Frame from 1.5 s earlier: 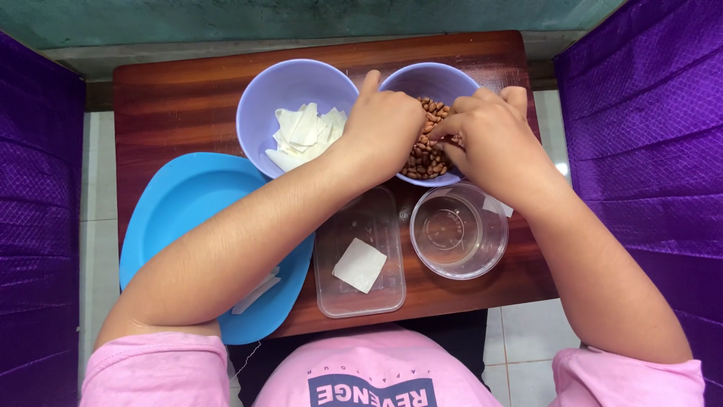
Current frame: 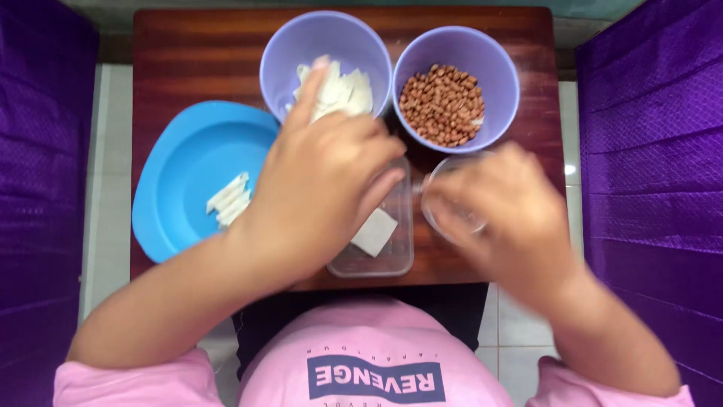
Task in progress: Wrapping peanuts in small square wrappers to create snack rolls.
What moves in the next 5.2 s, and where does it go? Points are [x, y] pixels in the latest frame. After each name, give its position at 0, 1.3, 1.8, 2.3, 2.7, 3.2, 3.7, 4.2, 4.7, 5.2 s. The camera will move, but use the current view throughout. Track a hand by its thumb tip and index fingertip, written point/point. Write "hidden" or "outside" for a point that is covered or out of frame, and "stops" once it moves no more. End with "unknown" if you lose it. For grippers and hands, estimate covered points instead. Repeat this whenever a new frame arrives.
left hand: [397, 174]/[398, 160] [359, 239]/[361, 227] [364, 253]/[362, 244] [362, 244]/[359, 242] [360, 245]/[355, 246] [365, 247]/[362, 248] [365, 245]/[360, 243] [364, 246]/[360, 232] [368, 253]/[361, 242] [368, 250]/[360, 244]
right hand: [426, 203]/[432, 189] [371, 253]/[369, 239] [370, 247]/[368, 236] [374, 247]/[369, 237] [374, 247]/[367, 240] [371, 246]/[367, 238] [372, 246]/[370, 239] stops

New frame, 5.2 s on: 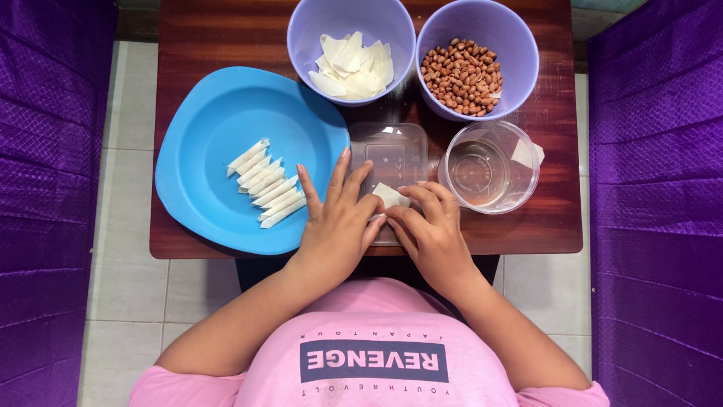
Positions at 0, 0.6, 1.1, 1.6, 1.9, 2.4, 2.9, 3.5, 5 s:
right hand: [390, 219]/[390, 212] [388, 214]/[389, 208] [388, 216]/[386, 205] [387, 219]/[388, 212] [387, 225]/[384, 211] [388, 214]/[387, 206] [392, 211]/[389, 203] [480, 215]/[482, 208] [471, 211]/[490, 212]

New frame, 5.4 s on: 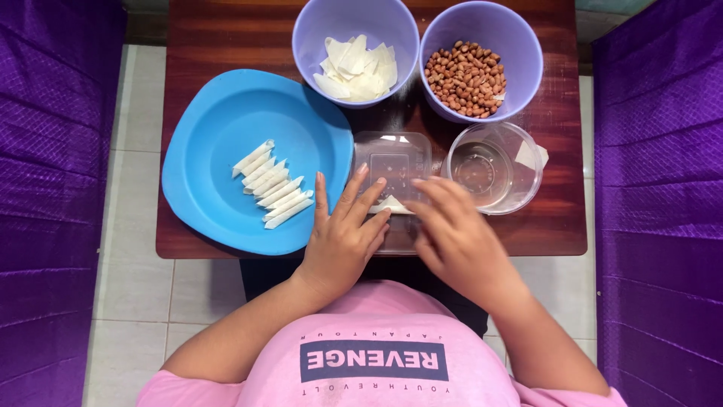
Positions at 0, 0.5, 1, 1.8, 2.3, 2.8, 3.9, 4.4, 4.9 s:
white square wrapper: [391, 206] [383, 207] [386, 205] [391, 198] [391, 198] [393, 214] [384, 230] [352, 233] [239, 188]
left hand: [389, 223]/[388, 212] [387, 222]/[387, 209] [387, 222]/[386, 207] [389, 198]/[384, 194] [392, 203]/[387, 190] [392, 220]/[382, 213] [394, 243]/[394, 224] [363, 241]/[361, 225] [261, 193]/[257, 178]
right hand: [422, 229]/[404, 206] [406, 221]/[389, 203] [407, 216]/[392, 197] [391, 205]/[393, 193] [393, 202]/[395, 191] [395, 227]/[397, 204] [397, 233]/[396, 228] [370, 235]/[366, 229] [262, 187]/[260, 181]

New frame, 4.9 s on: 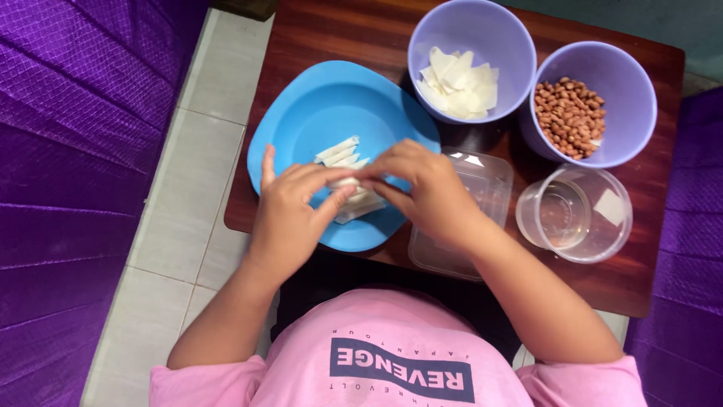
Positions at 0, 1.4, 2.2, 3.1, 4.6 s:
white square wrapper: [348, 182] [324, 145] [326, 122] stops
white square wrapper: hidden hidden hidden [491, 65] [472, 219]
left hand: [356, 189]/[355, 174] [324, 151]/[320, 140] [436, 122]/[435, 110] [487, 61]/[476, 59] [457, 262]/[466, 227]
right hand: [363, 184]/[363, 178] [335, 137]/[336, 134] [477, 123]/[477, 110] [488, 65]/[491, 70] [472, 244]/[474, 230]

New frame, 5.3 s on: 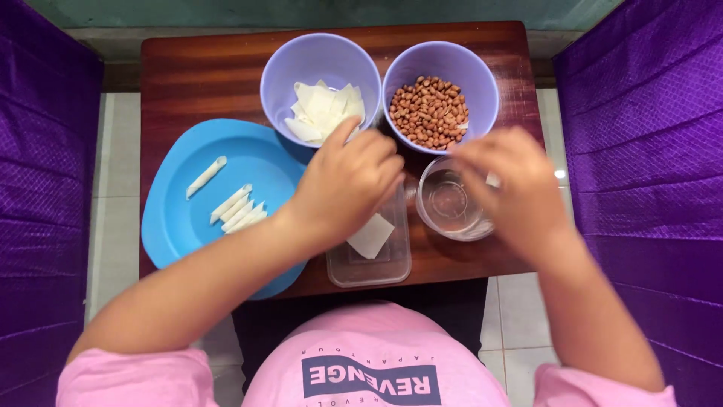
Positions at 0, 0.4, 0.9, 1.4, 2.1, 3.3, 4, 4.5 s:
left hand: [404, 175]/[393, 165] [416, 107]/[414, 111] [414, 96]/[417, 108] [370, 220]/[370, 207] [362, 259]/[362, 250] [364, 251]/[361, 248] [366, 246]/[359, 245] [357, 246]/[363, 229]
right hand: [458, 162]/[453, 152] [436, 120]/[430, 110] [438, 113]/[444, 113] [405, 253]/[409, 245] [371, 246]/[370, 241] [376, 248]/[368, 241] [372, 245]/[367, 238] [368, 254]/[367, 238]

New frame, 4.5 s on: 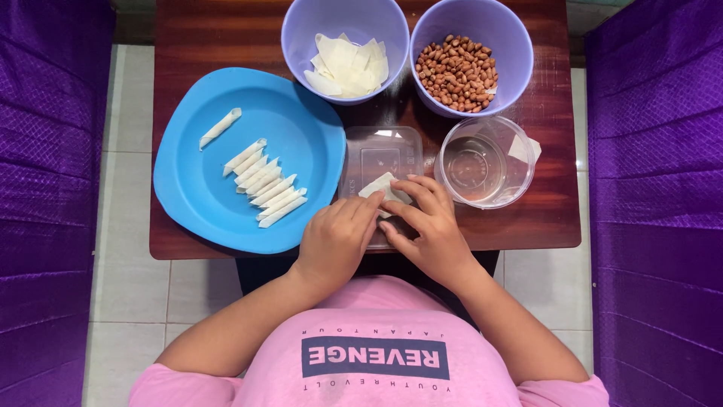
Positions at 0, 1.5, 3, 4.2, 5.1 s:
left hand: [372, 213]/[380, 195] [380, 219]/[380, 215] [383, 212]/[378, 207] [385, 222]/[382, 217] [383, 215]/[383, 211]

